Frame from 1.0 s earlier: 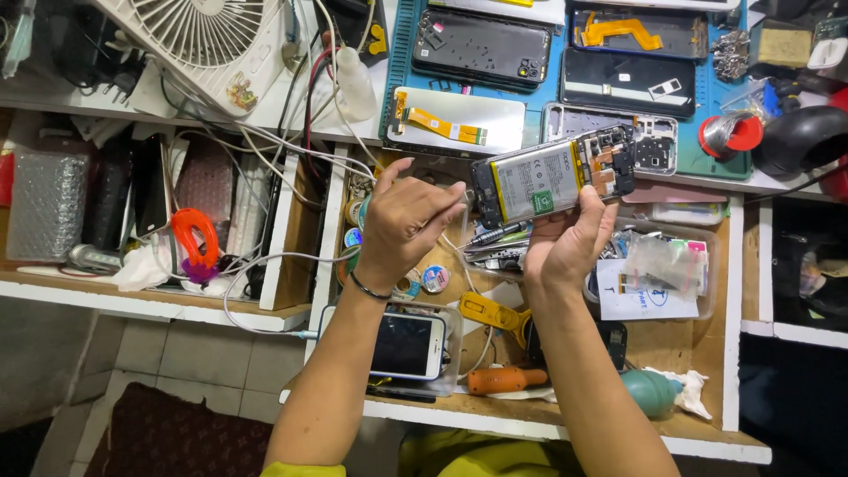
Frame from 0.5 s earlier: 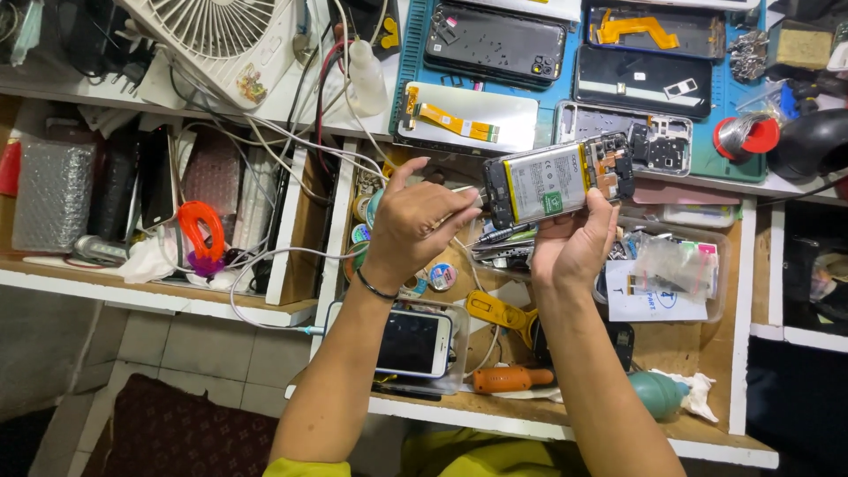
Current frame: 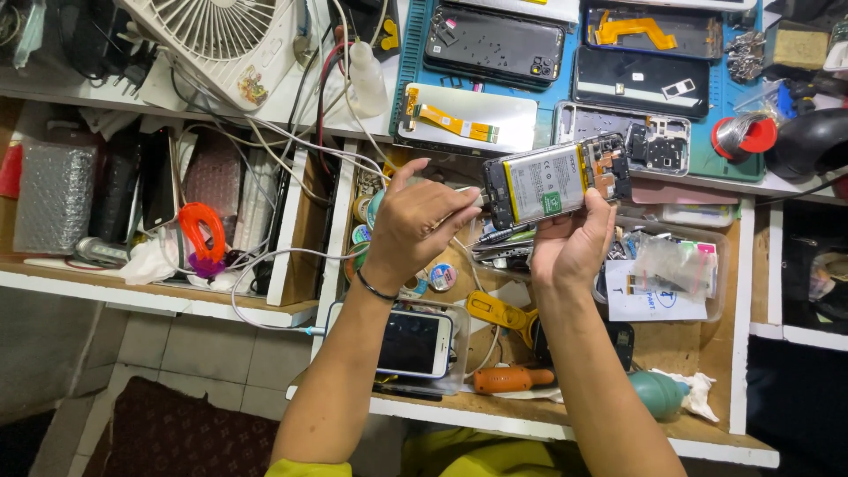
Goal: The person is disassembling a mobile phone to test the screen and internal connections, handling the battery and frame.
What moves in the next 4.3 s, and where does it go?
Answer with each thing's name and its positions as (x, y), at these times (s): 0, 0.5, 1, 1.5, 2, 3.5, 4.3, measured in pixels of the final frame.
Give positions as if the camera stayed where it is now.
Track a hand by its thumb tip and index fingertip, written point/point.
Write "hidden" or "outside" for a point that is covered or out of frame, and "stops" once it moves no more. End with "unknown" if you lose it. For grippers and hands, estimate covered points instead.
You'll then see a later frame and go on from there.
left hand: (480, 208)/(478, 199) (471, 200)/(470, 176) (468, 198)/(472, 175) (474, 205)/(470, 193) (474, 205)/(470, 198) (504, 235)/(493, 170) (495, 237)/(500, 164)
right hand: (593, 190)/(594, 193) (590, 185)/(579, 176) (588, 192)/(577, 182) (603, 199)/(603, 192) (595, 199)/(599, 194) (589, 194)/(601, 180) (581, 199)/(591, 190)

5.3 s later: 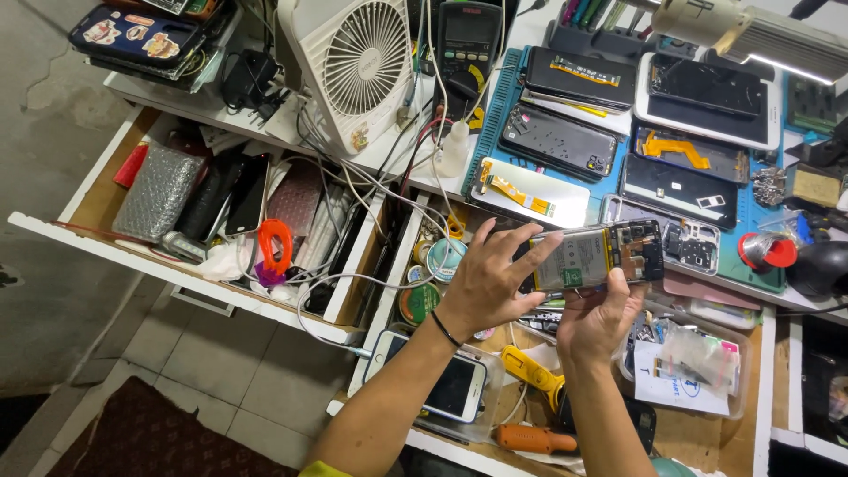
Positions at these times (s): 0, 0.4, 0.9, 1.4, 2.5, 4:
opened phone with exposed battery: (590, 257) (588, 255) (589, 252) (591, 254) (537, 207) (544, 261)
white charging cable: (419, 209) (420, 208) (421, 207) (432, 209) (450, 221) (428, 223)
left hand: (541, 292)/(562, 237) (540, 291)/(563, 238) (541, 291)/(562, 236) (557, 300)/(550, 223) (515, 259)/(532, 205) (520, 278)/(520, 234)
right hand: (619, 275)/(629, 264) (616, 275)/(624, 264) (616, 272)/(624, 263) (621, 268)/(630, 261) (537, 279)/(542, 213) (541, 277)/(519, 267)

